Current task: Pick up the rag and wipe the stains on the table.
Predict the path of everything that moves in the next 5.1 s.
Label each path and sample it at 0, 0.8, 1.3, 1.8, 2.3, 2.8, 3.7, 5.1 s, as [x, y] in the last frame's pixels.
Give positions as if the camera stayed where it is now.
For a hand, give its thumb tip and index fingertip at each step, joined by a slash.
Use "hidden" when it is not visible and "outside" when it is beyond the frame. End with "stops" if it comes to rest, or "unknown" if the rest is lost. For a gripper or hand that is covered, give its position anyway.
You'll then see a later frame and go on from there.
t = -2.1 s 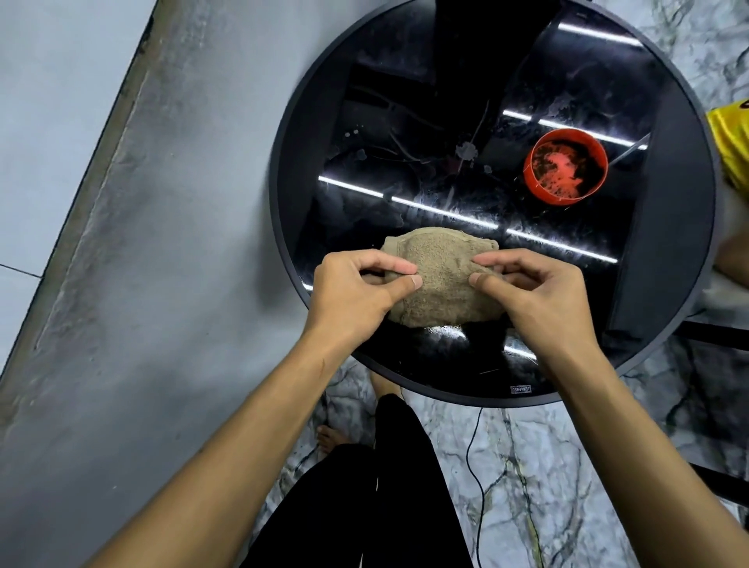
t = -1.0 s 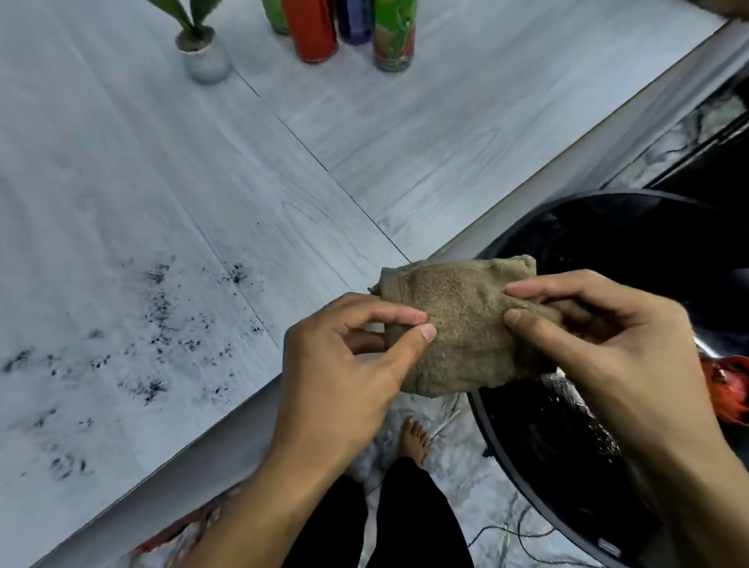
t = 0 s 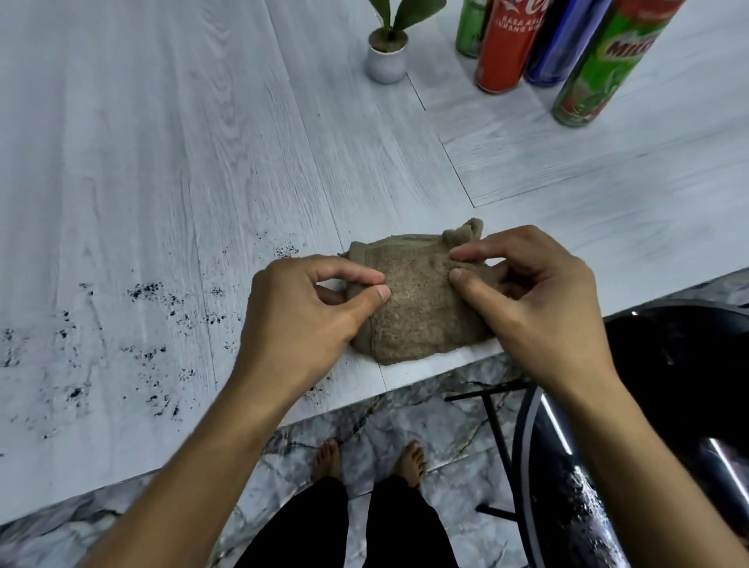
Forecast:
olive-brown cloth rag: [419, 295] [401, 288] [409, 279] [414, 270] [408, 241] [346, 225] [335, 338] [225, 248]
left hand: [390, 289]/[383, 279] [299, 269]/[300, 212] [257, 181]/[290, 138] [263, 173]/[296, 134] [262, 171]/[296, 133] [258, 170]/[294, 134] [245, 175]/[281, 141] [214, 169]/[250, 134]
right hand: [457, 275]/[457, 260] [398, 291]/[424, 248] [372, 265]/[422, 232] [373, 239]/[440, 216] [365, 215]/[417, 187] [293, 213]/[331, 176] [301, 328]/[373, 298] [168, 237]/[221, 195]

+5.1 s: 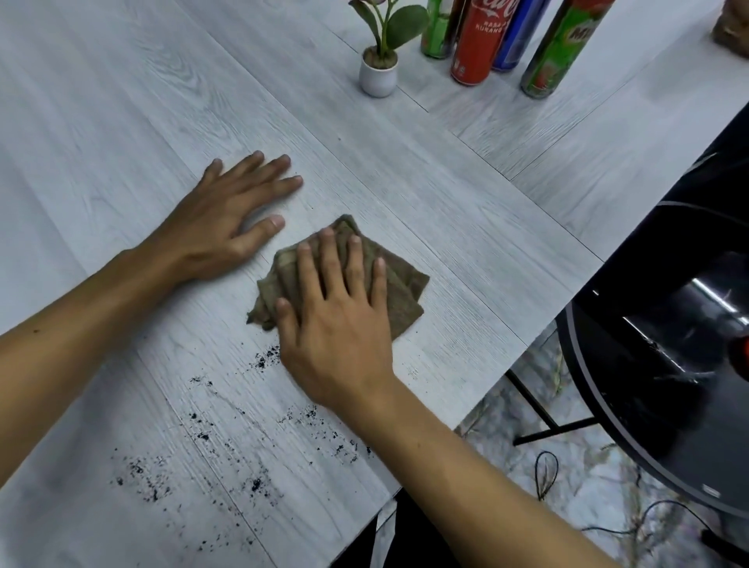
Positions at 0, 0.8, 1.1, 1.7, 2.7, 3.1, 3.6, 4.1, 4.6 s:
olive-brown cloth rag: [337, 285] [448, 339] [470, 294] [332, 272] [423, 380] [393, 339] [239, 374] [210, 457] [331, 485]
left hand: [278, 217]/[296, 173] [278, 253]/[294, 203] [275, 264]/[289, 213] [235, 252]/[257, 212] [216, 300]/[236, 248] [204, 293]/[225, 243] [177, 289]/[204, 250] [184, 323]/[200, 269] [178, 335]/[196, 281]
right hand: [283, 294]/[309, 238] [403, 341]/[441, 282] [422, 276]/[464, 234] [291, 272]/[314, 227] [390, 374]/[438, 320] [342, 323]/[386, 275] [184, 381]/[205, 310] [129, 512]/[148, 439] [293, 527]/[301, 438]

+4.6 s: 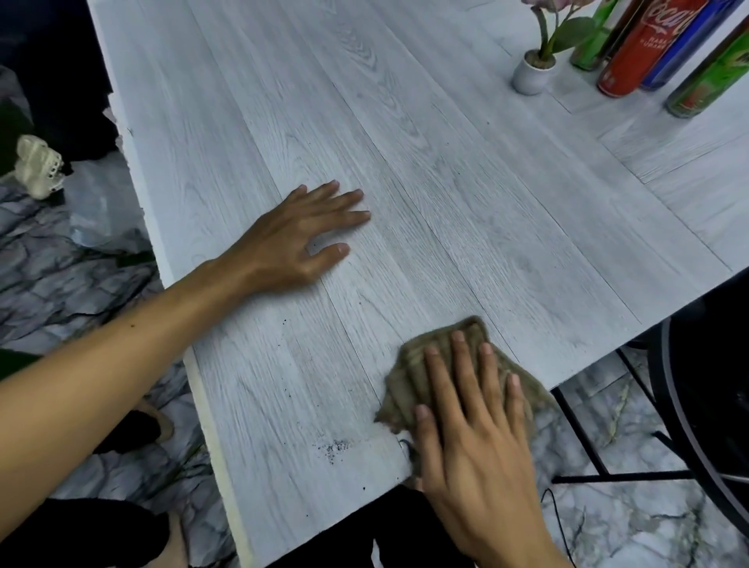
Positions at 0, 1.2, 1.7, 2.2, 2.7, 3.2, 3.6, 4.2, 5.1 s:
olive-brown cloth rag: [460, 386] [333, 337] [315, 460] [443, 397] [428, 309] [370, 331] [407, 390] [528, 313] [379, 357]
left hand: [346, 245]/[365, 208] [305, 246]/[327, 219] [310, 258]/[328, 225] [310, 261]/[329, 228] [317, 272]/[331, 224] [315, 260]/[332, 221] [346, 280]/[362, 234] [388, 273]/[397, 222] [383, 220]/[397, 187]
right hand: [426, 409]/[434, 347] [285, 338]/[307, 283] [260, 512]/[262, 439] [413, 398]/[432, 337] [378, 292]/[412, 249] [309, 354]/[319, 292] [356, 428]/[354, 364] [476, 307]/[502, 257] [324, 398]/[324, 335]

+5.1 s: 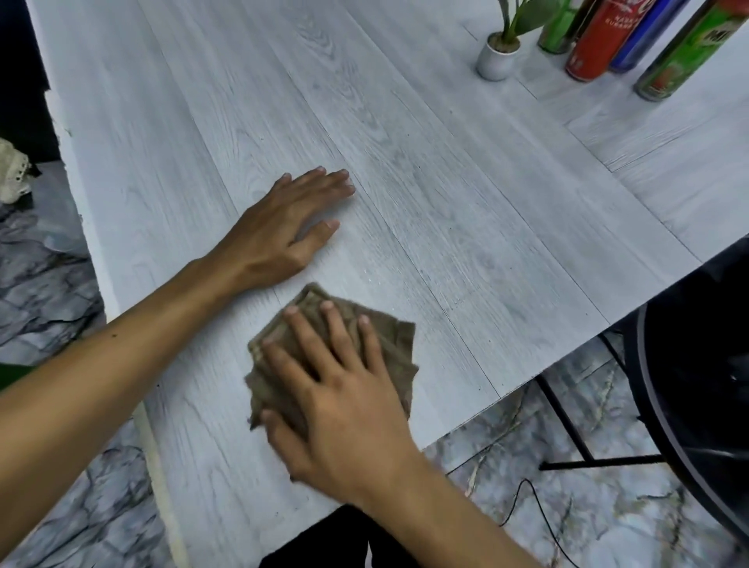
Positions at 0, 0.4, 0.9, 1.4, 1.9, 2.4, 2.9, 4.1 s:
olive-brown cloth rag: [331, 365] [396, 376] [538, 300] [579, 216] [492, 204] [515, 295] [596, 252] [602, 265]
left hand: [334, 219]/[350, 184] [375, 237]/[390, 196] [405, 222]/[412, 183] [411, 205]/[415, 166] [406, 197]/[415, 160] [429, 204]/[434, 165] [483, 212]/[478, 170] [608, 270]/[585, 243]
right hand: [271, 412]/[271, 345] [357, 433]/[340, 369] [504, 320]/[489, 267] [545, 207]/[545, 173] [452, 200]/[446, 172] [487, 336]/[463, 290] [555, 246]/[546, 213] [620, 258]/[588, 220]

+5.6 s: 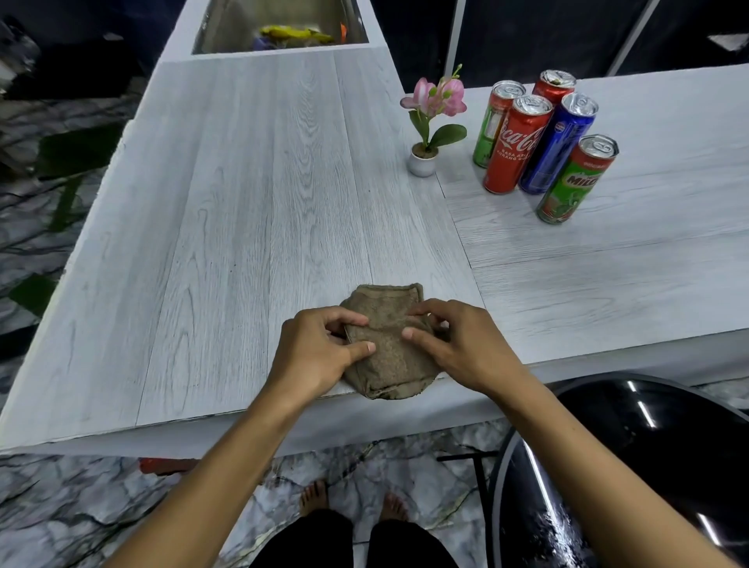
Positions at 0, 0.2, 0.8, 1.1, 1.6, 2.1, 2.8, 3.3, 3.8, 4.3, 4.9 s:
olive-brown cloth rag: [390, 340] [392, 341] [399, 357] [404, 367] [410, 421] [453, 495] outside outside outside outside outside
left hand: [375, 348]/[368, 324] [377, 345]/[369, 325] [382, 363]/[372, 351] [387, 376]/[377, 365] [388, 432]/[376, 417] [430, 499]/[424, 476] outside/[508, 554] outside outside outside outside/[596, 563]
right hand: [407, 329]/[407, 314] [410, 332]/[406, 315] [425, 350]/[421, 340] [431, 365]/[430, 355] [438, 424]/[436, 411] [493, 527]/[490, 506] outside outside outside outside outside

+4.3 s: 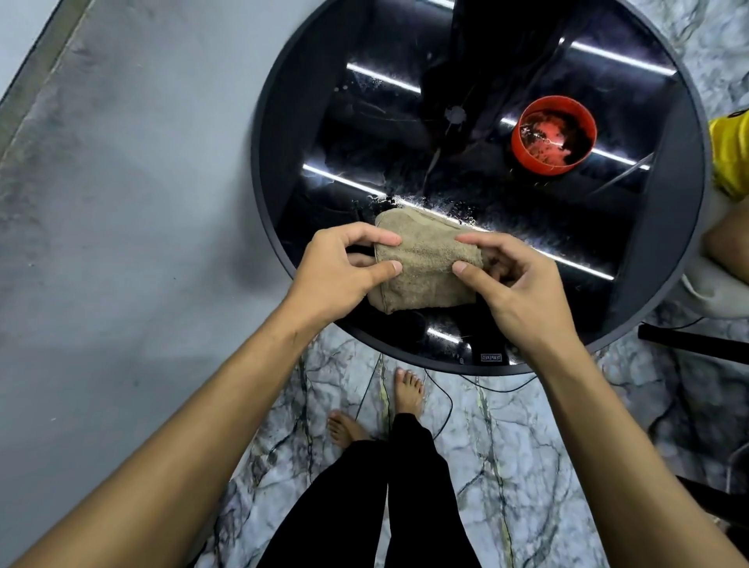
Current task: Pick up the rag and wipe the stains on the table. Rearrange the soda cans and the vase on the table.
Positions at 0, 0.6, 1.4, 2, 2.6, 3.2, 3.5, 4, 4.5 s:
left hand: [400, 266]/[399, 240] [395, 261]/[389, 230] [314, 209]/[289, 122] outside unknown
right hand: [455, 265]/[459, 240] [458, 260]/[470, 233] [362, 191]/[354, 105] outside unknown

